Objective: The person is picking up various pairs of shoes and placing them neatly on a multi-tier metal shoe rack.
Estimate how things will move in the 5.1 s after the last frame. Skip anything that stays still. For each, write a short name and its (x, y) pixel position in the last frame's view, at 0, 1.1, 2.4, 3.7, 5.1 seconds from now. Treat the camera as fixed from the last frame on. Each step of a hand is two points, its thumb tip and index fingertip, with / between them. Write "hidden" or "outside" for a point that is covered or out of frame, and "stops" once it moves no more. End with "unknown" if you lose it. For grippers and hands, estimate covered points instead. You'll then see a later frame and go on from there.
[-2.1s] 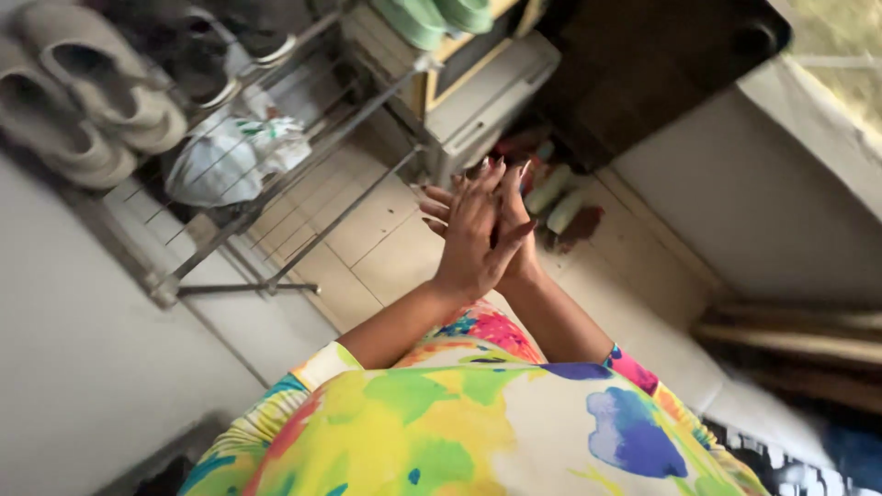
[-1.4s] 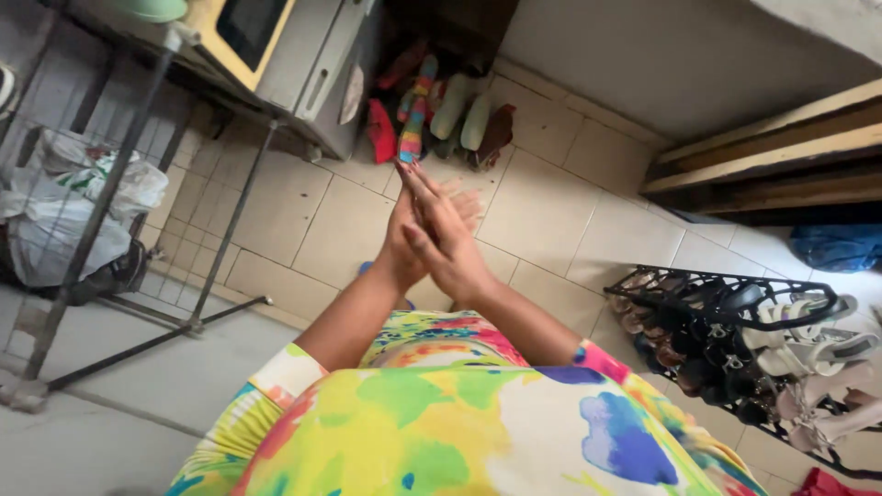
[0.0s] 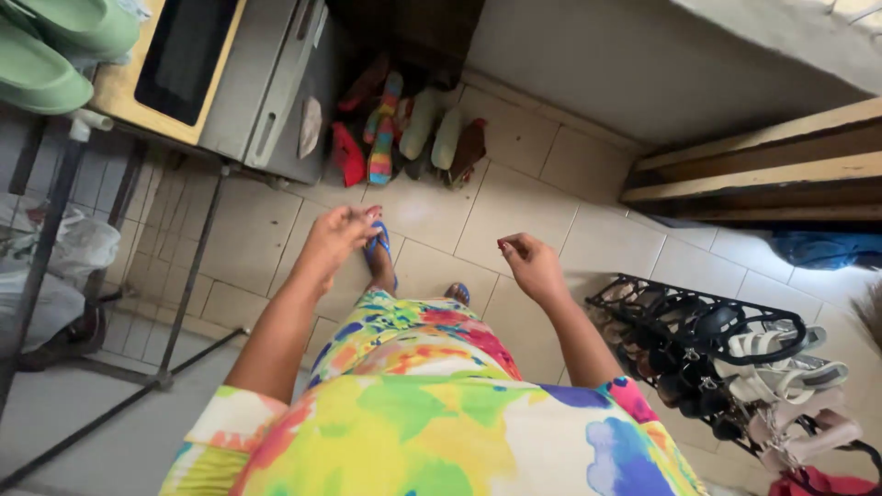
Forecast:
mint green pearl-strap sandal: (419, 124) (419, 124) (423, 129) (405, 95) (516, 288)
mint green pearl-strap sandal: (446, 138) (446, 138) (453, 140) (472, 116) (550, 296)
left hand: (367, 221)/(373, 216) (420, 155)/(419, 157) (419, 148)/(400, 136) (380, 135)/(396, 116) (521, 340)/(502, 289)
right hand: (505, 249)/(504, 247) (434, 156)/(440, 162) (447, 150)/(478, 153) (500, 171)/(459, 145) (546, 387)/(561, 308)

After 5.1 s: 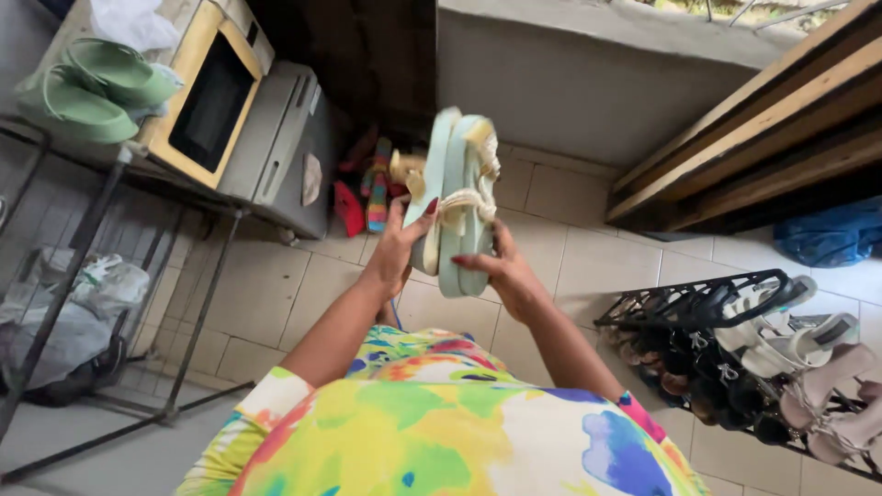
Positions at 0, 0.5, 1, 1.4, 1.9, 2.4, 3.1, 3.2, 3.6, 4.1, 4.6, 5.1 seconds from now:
mint green pearl-strap sandal: (433, 190) (415, 231) (371, 248) (381, 252) (402, 265) (388, 273) (397, 224) (392, 220) (394, 226) (365, 221) (384, 217) (407, 244)
mint green pearl-strap sandal: (469, 204) (452, 244) (399, 257) (400, 257) (446, 242) (421, 249) (431, 223) (452, 225) (423, 230) (456, 234) (432, 228) (447, 223)
left hand: (431, 213)/(424, 195) (417, 268)/(401, 218) (367, 234)/(395, 230) (383, 239)/(382, 224) (404, 246)/(411, 236) (389, 243)/(403, 236) (395, 213)/(398, 197) (380, 209)/(380, 194) (390, 213)/(388, 197) (333, 205)/(375, 203) (372, 212)/(370, 193) (408, 233)/(405, 217)
right hand: (464, 262)/(483, 218) (438, 244)/(477, 212) (395, 256)/(423, 218) (395, 256)/(424, 221) (440, 235)/(466, 208) (413, 252)/(439, 213) (434, 219)/(457, 184) (452, 215)/(471, 188) (429, 222)/(455, 187) (488, 230)/(452, 216) (438, 225)/(452, 198) (444, 217)/(466, 190)

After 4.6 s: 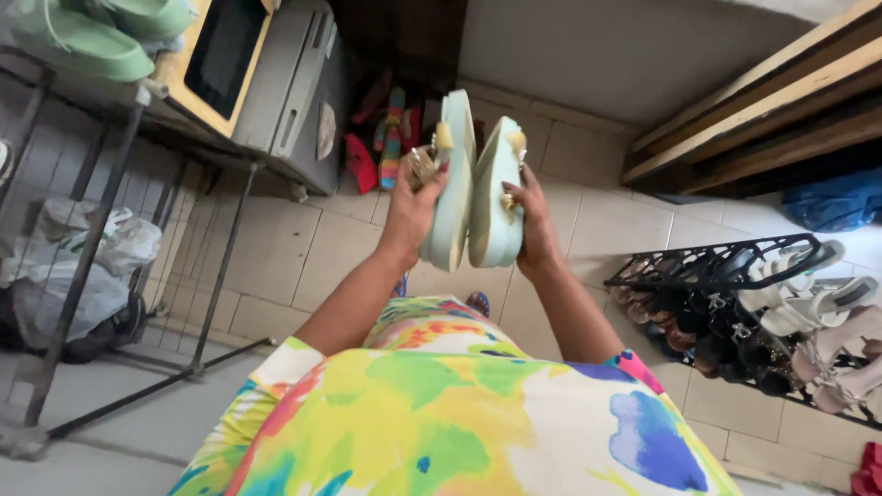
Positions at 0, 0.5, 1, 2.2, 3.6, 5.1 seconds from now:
mint green pearl-strap sandal: (449, 179) (469, 208) (479, 222) (435, 204) (431, 212) (427, 190)
mint green pearl-strap sandal: (498, 192) (511, 187) (517, 217) (524, 213) (469, 195) (532, 164)
left hand: (443, 174)/(437, 153) (474, 197)/(467, 180) (486, 205)/(479, 193) (442, 185)/(423, 175) (434, 200)/(424, 185) (436, 194)/(409, 163)
right hand: (510, 189)/(516, 160) (513, 180)/(531, 152) (518, 212)/(536, 184) (534, 216)/(542, 189) (472, 196)/(479, 161) (525, 186)/(560, 132)

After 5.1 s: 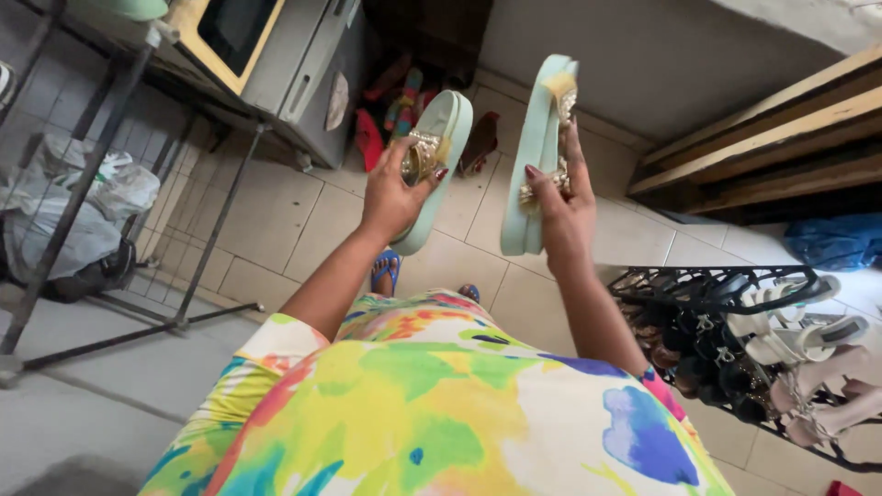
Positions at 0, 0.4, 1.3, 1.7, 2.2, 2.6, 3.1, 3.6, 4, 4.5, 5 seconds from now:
mint green pearl-strap sandal: (431, 168) (436, 164) (428, 190) (418, 223) (339, 253) (219, 215) (28, 204) outside outside outside outside
mint green pearl-strap sandal: (540, 154) (516, 182) (515, 200) (514, 245) (468, 251) (352, 232) (180, 184) (58, 136) outside outside outside
left hand: (439, 173)/(416, 139) (437, 159)/(428, 144) (430, 181)/(421, 166) (426, 218)/(400, 202) (349, 249)/(308, 237) (229, 211)/(183, 204) (43, 200)/outside (7, 217)/outside outside outside outside
right hand: (531, 176)/(574, 125) (525, 186)/(549, 153) (556, 211)/(531, 179) (530, 244)/(526, 215) (477, 248)/(472, 218) (352, 234)/(348, 197) (181, 195)/(174, 144) (68, 143)/(43, 97) outside outside outside

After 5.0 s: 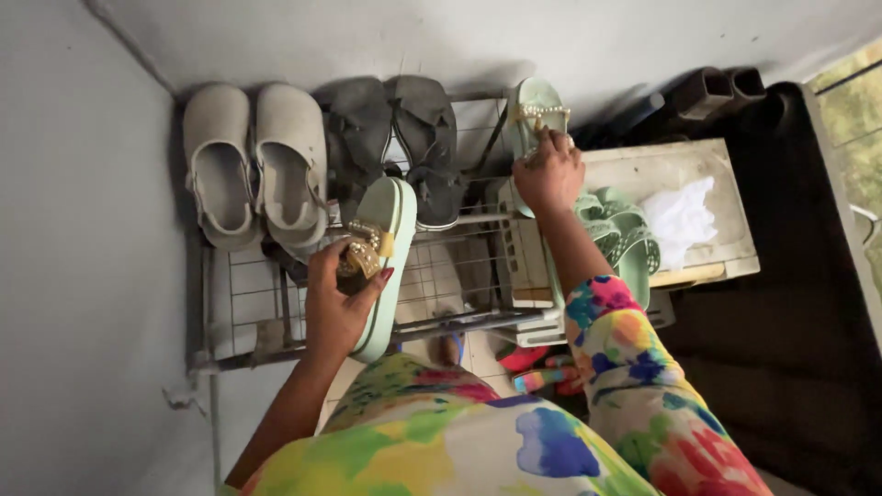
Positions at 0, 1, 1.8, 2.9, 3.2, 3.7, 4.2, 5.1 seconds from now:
mint green pearl-strap sandal: (382, 265) (484, 138) (485, 137) (483, 137) (482, 137) (481, 137) (489, 138) (489, 144)
mint green pearl-strap sandal: (540, 145) (536, 135) (533, 137) (535, 136) (532, 141) (533, 130) (532, 131) (513, 147)
left hand: (387, 275)/(349, 242) (516, 143)/(492, 112) (520, 146)/(506, 116) (516, 141)/(504, 122) (514, 145)/(503, 114) (512, 140)/(503, 109) (506, 152)/(486, 121) (499, 223)/(515, 223)
right hand: (523, 161)/(541, 128) (532, 143)/(559, 120) (536, 149)/(548, 122) (524, 155)/(552, 114) (528, 176)/(555, 118) (522, 175)/(546, 121) (525, 175)/(555, 117) (526, 247)/(524, 215)

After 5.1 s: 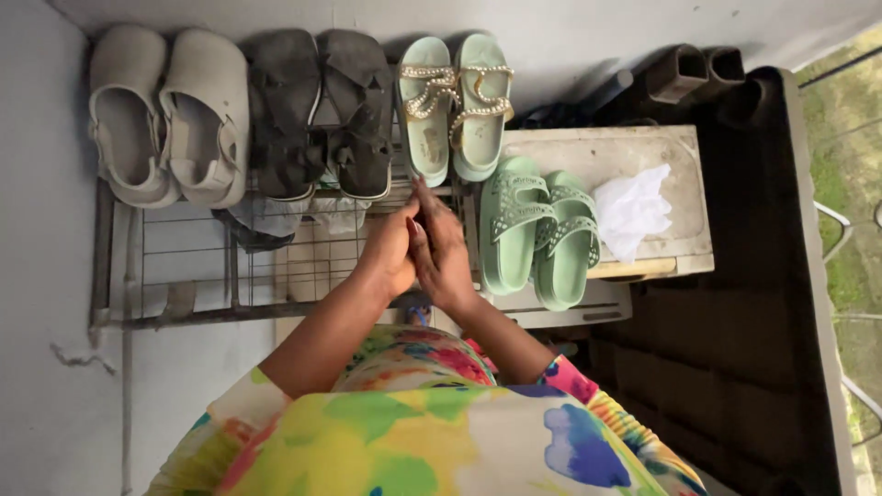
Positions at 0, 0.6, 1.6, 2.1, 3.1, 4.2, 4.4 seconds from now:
left hand: (412, 198)/(433, 200) (475, 385)/(491, 341) outside/(395, 493) outside outside (475, 410)/(474, 413) (477, 410)/(476, 413)
right hand: (416, 225)/(418, 190) (532, 326)/(451, 294) outside outside outside (504, 376)/(510, 369) (506, 368)/(510, 365)

